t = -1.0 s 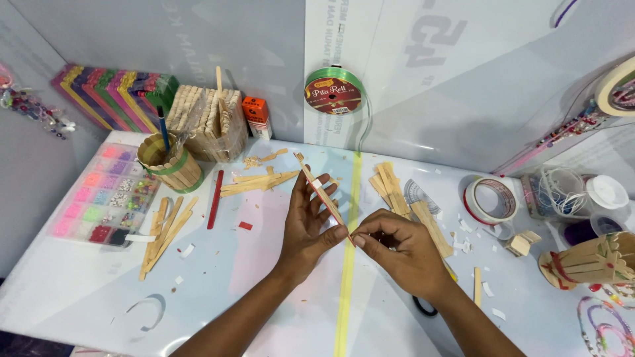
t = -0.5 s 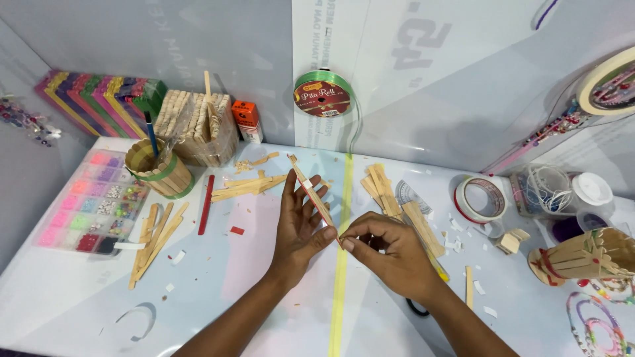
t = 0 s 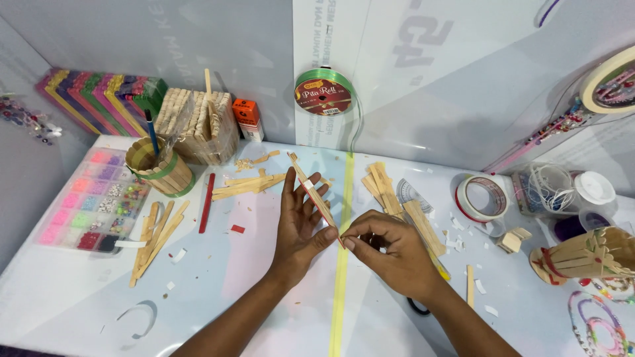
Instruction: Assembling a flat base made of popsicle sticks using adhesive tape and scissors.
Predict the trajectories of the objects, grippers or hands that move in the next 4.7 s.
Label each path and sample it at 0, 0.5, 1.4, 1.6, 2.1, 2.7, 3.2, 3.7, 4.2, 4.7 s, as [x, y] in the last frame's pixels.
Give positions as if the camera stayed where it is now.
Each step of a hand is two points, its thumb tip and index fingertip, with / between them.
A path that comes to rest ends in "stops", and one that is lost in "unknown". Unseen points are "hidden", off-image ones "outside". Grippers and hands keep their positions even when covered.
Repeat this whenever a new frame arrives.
square popsicle stick panel: [315, 197] [315, 198] [310, 196] [308, 196] [317, 186] [318, 188] [320, 186] [307, 182] [295, 177] [292, 174]
left hand: [334, 231]/[293, 169] [334, 232]/[297, 169] [326, 225]/[303, 173] [325, 231]/[308, 171] [338, 219]/[336, 209] [343, 217]/[341, 212] [342, 220]/[338, 203] [331, 208]/[331, 205] [319, 204]/[318, 203] [316, 201]/[318, 204]
right hand: [345, 241]/[344, 244] [345, 241]/[341, 244] [336, 245]/[348, 238] [339, 246]/[349, 239] [346, 231]/[354, 227] [351, 229]/[351, 224] [352, 228]/[356, 225] [386, 207]/[383, 200] [413, 227]/[406, 217] [432, 243]/[425, 238]

